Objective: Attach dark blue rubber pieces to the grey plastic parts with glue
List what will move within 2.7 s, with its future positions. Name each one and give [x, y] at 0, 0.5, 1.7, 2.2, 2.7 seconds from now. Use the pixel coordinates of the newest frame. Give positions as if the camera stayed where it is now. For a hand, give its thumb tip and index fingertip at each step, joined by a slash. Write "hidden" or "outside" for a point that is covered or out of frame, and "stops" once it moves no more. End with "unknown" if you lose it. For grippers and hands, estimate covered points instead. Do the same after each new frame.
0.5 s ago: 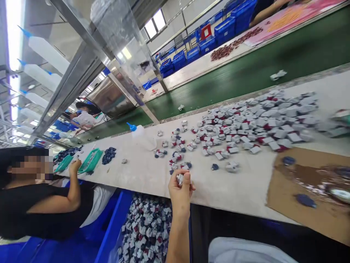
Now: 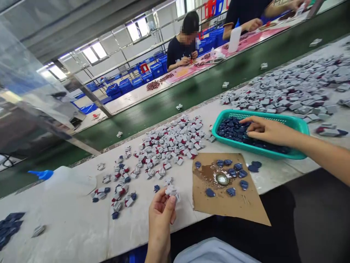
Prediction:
grey plastic part: [172, 192] [185, 191] [188, 192] [196, 201] [199, 204]
dark blue rubber piece: hidden [245, 144] hidden [208, 195] [204, 201]
left hand: [175, 195]/[171, 189] [187, 190]/[186, 189] [193, 195]/[188, 194] [204, 206]/[194, 199] [207, 210]/[200, 197]
right hand: [246, 130]/[241, 126] [241, 141]/[239, 144] [221, 180]/[233, 187] [208, 198]/[212, 198] [203, 201]/[209, 208]

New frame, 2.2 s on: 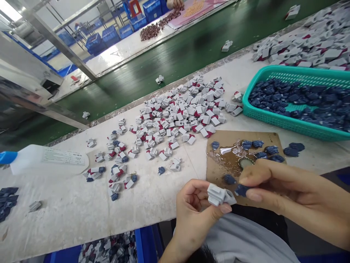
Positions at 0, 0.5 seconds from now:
dark blue rubber piece: [241, 190] [233, 196]
left hand: [235, 205]/[216, 192] [233, 205]/[223, 187]
right hand: [246, 197]/[243, 192] [235, 199]/[236, 203]

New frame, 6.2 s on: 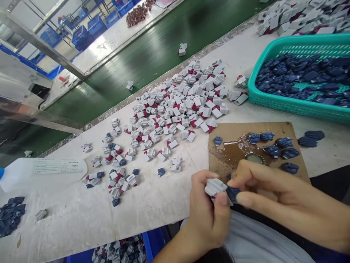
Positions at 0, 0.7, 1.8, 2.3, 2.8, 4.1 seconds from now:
left hand: [222, 195]/[217, 179] [209, 216]/[222, 192] [100, 221]/[124, 197] [118, 243]/[129, 233] outside [36, 249]/[22, 236]
right hand: [233, 191]/[235, 195] [182, 181]/[190, 210] [47, 222]/[79, 229] unknown

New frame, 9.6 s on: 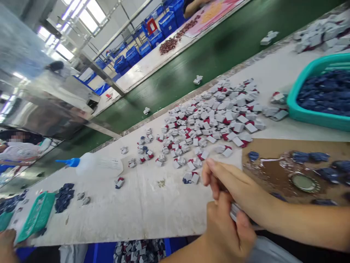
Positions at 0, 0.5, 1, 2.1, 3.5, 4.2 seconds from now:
grey plastic part: [235, 212] [159, 176] hidden [157, 178] stops
grey plastic part: [147, 111] [131, 114] [142, 133] hidden hidden hidden
grey plastic part: hidden hidden hidden [235, 172] [251, 179] [267, 185]
left hand: [241, 211]/[242, 188] [157, 180]/[158, 172] [150, 166]/[147, 159] [248, 177]/[233, 173] [264, 184]/[249, 180] [284, 190]/[264, 187]
right hand: [204, 159]/[205, 185] [128, 111]/[135, 114] [152, 136]/[145, 135] [348, 103]/[337, 103] [313, 178]/[310, 188] [282, 187]/[280, 194]

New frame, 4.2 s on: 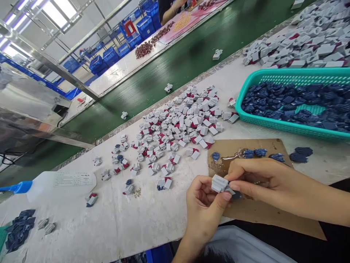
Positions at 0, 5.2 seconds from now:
grey plastic part: [221, 185] [123, 216]
dark blue rubber piece: [236, 193] [126, 208]
left hand: [232, 189]/[221, 187] [221, 208]/[206, 193]

